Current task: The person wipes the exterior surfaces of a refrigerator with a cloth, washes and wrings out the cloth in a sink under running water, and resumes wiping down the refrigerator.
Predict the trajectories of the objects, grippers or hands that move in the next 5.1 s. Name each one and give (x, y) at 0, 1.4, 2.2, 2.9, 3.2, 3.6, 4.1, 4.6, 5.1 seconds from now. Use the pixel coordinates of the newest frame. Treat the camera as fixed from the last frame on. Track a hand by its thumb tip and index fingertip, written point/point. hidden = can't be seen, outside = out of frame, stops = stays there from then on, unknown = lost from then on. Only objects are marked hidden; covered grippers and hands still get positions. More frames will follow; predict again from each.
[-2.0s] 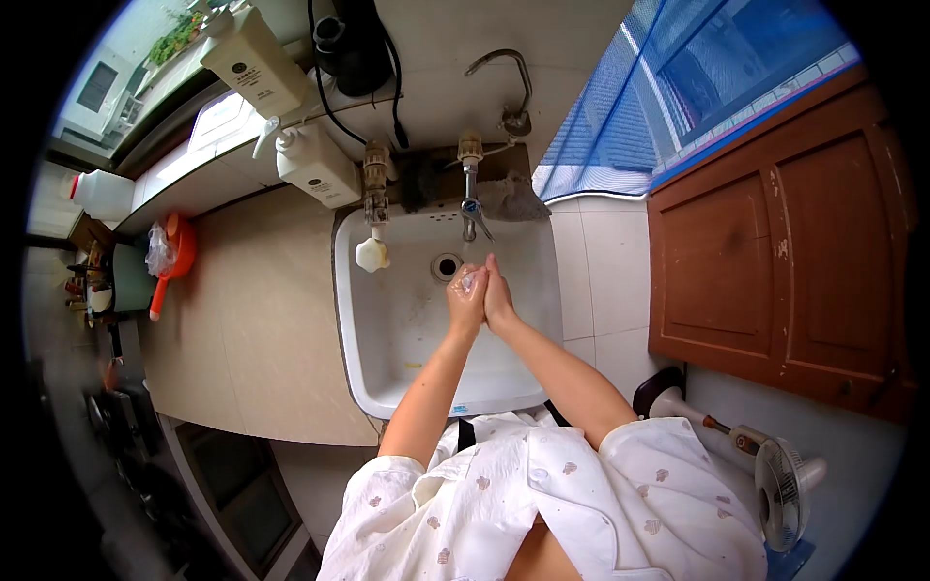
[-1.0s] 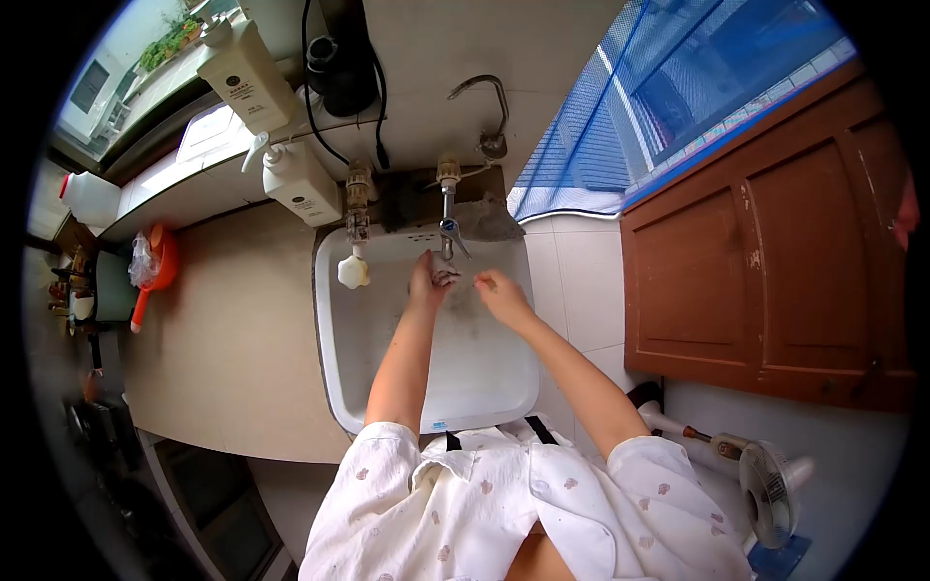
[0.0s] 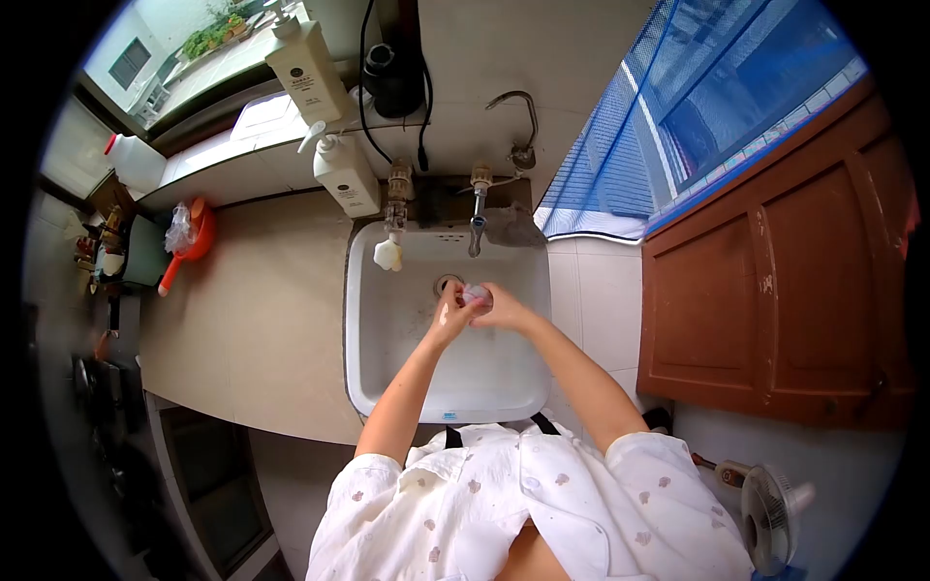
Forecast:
white cloth with pink trim: (477, 296) (466, 319) (471, 332) (476, 320) (498, 289) (478, 337) (480, 358) (482, 354) (490, 357)
left hand: (472, 297)/(464, 292) (475, 339)/(465, 331) (468, 337)/(462, 336) (464, 323)/(462, 309) (450, 320)/(445, 308) (430, 354)/(439, 334) (424, 357)/(438, 343) (418, 366)/(434, 341) (319, 322)/(263, 282)
right hand: (469, 319)/(477, 283) (474, 323)/(475, 317) (478, 344)/(479, 344) (488, 345)/(489, 335) (470, 327)/(471, 323) (482, 350)/(481, 334) (485, 373)/(470, 352) (485, 373)/(474, 348) (489, 377)/(487, 355)

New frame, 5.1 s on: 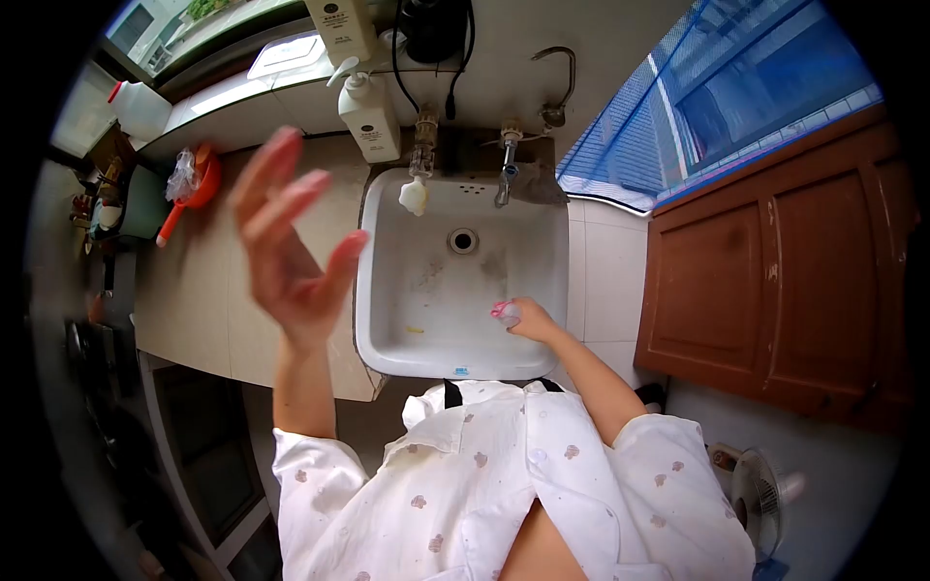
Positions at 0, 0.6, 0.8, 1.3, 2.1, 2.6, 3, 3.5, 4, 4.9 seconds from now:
white cloth with pink trim: (506, 312) (510, 321) (516, 336) (574, 426) outside outside outside outside outside hidden
right hand: (504, 333)/(502, 310) (504, 341)/(506, 315) (506, 354)/(514, 327) (556, 438)/(574, 421) outside outside outside outside outside unknown

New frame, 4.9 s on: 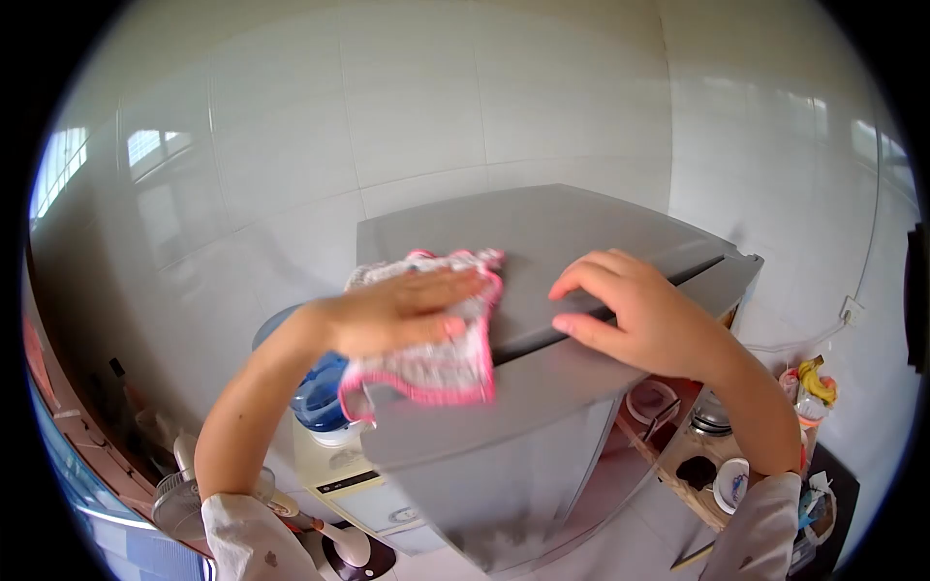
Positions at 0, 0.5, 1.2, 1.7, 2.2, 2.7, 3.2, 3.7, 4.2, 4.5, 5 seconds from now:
white cloth with pink trim: (426, 327) (405, 236) (398, 241) (427, 242) (432, 327) (621, 305) (402, 250) (666, 285) (481, 379) (613, 341) (735, 279)
left hand: (456, 325)/(470, 276) (433, 237)/(435, 224) (414, 238)/(421, 224) (458, 249)/(467, 227) (399, 437)/(461, 392) (664, 336)/(684, 276) (439, 249)/(433, 234) (722, 308)/(705, 267) (445, 501)/(525, 431) (616, 432)/(668, 331) (756, 300)/(761, 267)
right hand: (568, 323)/(568, 298) (587, 301)/(590, 273) (573, 337)/(568, 288) (608, 297)/(601, 269) (663, 281)/(644, 264) (722, 204)/(707, 211) (730, 202)/(709, 207) (745, 200)/(725, 203) (741, 202)/(724, 205) (801, 236)/(789, 232) (809, 357)/(801, 357)

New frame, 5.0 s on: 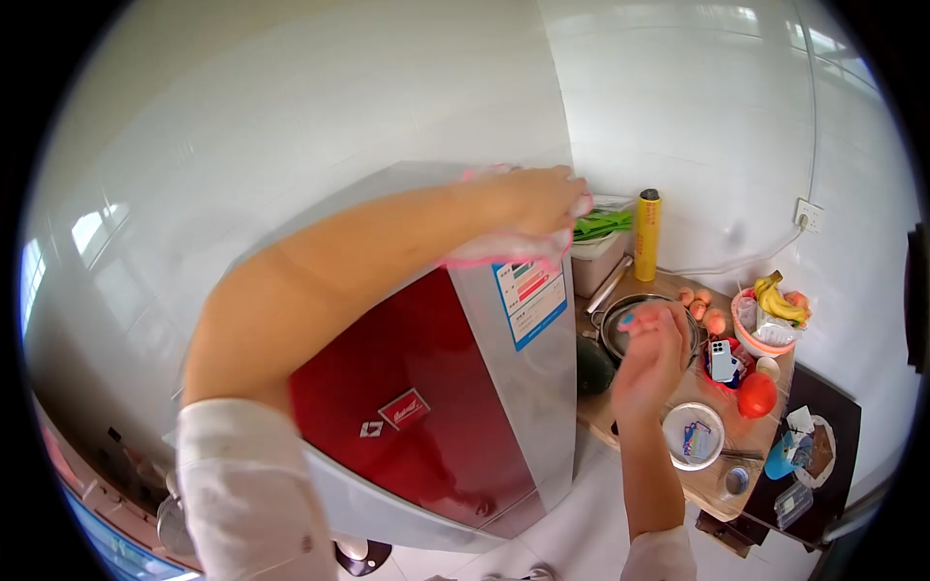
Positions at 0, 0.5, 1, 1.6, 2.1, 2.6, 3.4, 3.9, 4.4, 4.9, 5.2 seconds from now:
white cloth with pink trim: (516, 225) (316, 342) (190, 409) (191, 361) (248, 268) (262, 271) (248, 273) stops
left hand: (553, 245)/(573, 195) (340, 375)/(366, 287) (181, 433)/(177, 409) (171, 362)/(202, 342) (249, 260)/(262, 252) (264, 283)/(292, 250) unknown
right hand: (662, 315)/(646, 316) (592, 354)/(577, 363) (504, 371)/(497, 388) (428, 414)/(426, 419) (195, 467)/(207, 464) (192, 455)/(189, 456) (229, 299)/(268, 252) (195, 191)/(256, 171) (246, 301)/(277, 259) (181, 181)/(254, 165) (183, 210)/(251, 162)

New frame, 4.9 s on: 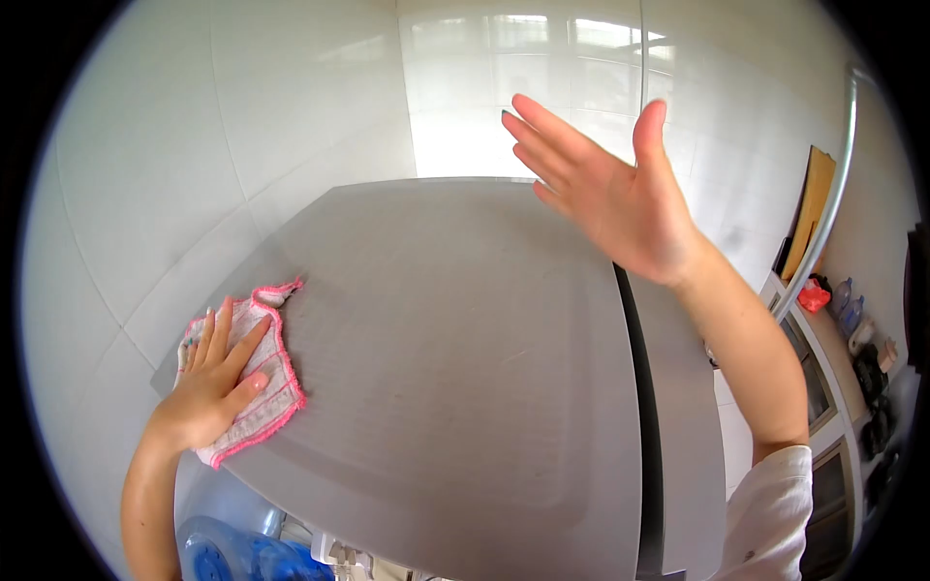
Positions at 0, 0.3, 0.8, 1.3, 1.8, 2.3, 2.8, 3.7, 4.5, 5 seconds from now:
white cloth with pink trim: (244, 375) (252, 366) (489, 389) (280, 283) (409, 423) (324, 252) (474, 431) (490, 266) (577, 451) (543, 380)
left hand: (265, 376)/(257, 325) (298, 346)/(276, 303) (545, 477)/(581, 386) (345, 269)/(343, 260) (415, 480)/(442, 394) (381, 233)/(374, 225) (485, 515)/(539, 430) (557, 267)/(531, 233) (580, 497)/(593, 451) (544, 462)/(541, 351)
right hand: (663, 98)/(516, 113) (653, 141)/(552, 111) (609, 143)/(544, 145) (655, 137)/(533, 137) (691, 139)/(553, 110) (822, 260)/(739, 189) (804, 288)/(738, 233) (797, 360)/(760, 322) (742, 358)/(711, 351) (650, 212)/(634, 210)

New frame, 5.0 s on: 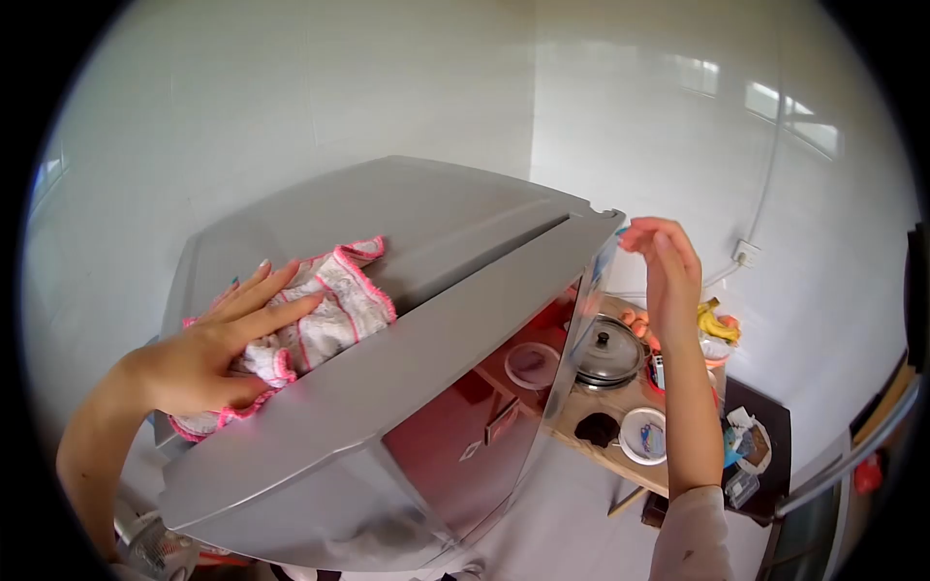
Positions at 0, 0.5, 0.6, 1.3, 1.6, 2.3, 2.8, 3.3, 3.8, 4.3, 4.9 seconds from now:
white cloth with pink trim: (298, 331) (313, 314) (317, 320) (419, 234) (467, 208) (526, 196) (132, 386) (129, 475) (294, 483) (367, 437) (547, 299)
left hand: (243, 398)/(312, 301) (267, 409)/(323, 308) (273, 415)/(322, 321) (429, 313)/(456, 231) (504, 258)/(516, 206) (547, 251)/(554, 197) (154, 495)/(124, 366) (129, 542)/(124, 499) (372, 483)/(365, 440) (386, 501)/(391, 455) (571, 292)/(573, 254)
right hand: (655, 233)/(631, 223) (603, 200)/(600, 200) (599, 205)/(598, 207) (633, 187)/(618, 194) (638, 195)/(622, 193) (640, 189)/(622, 198) (639, 206)/(638, 209) (634, 184)/(630, 200) (625, 177)/(621, 193) (617, 177)/(615, 193) (606, 176)/(604, 191)

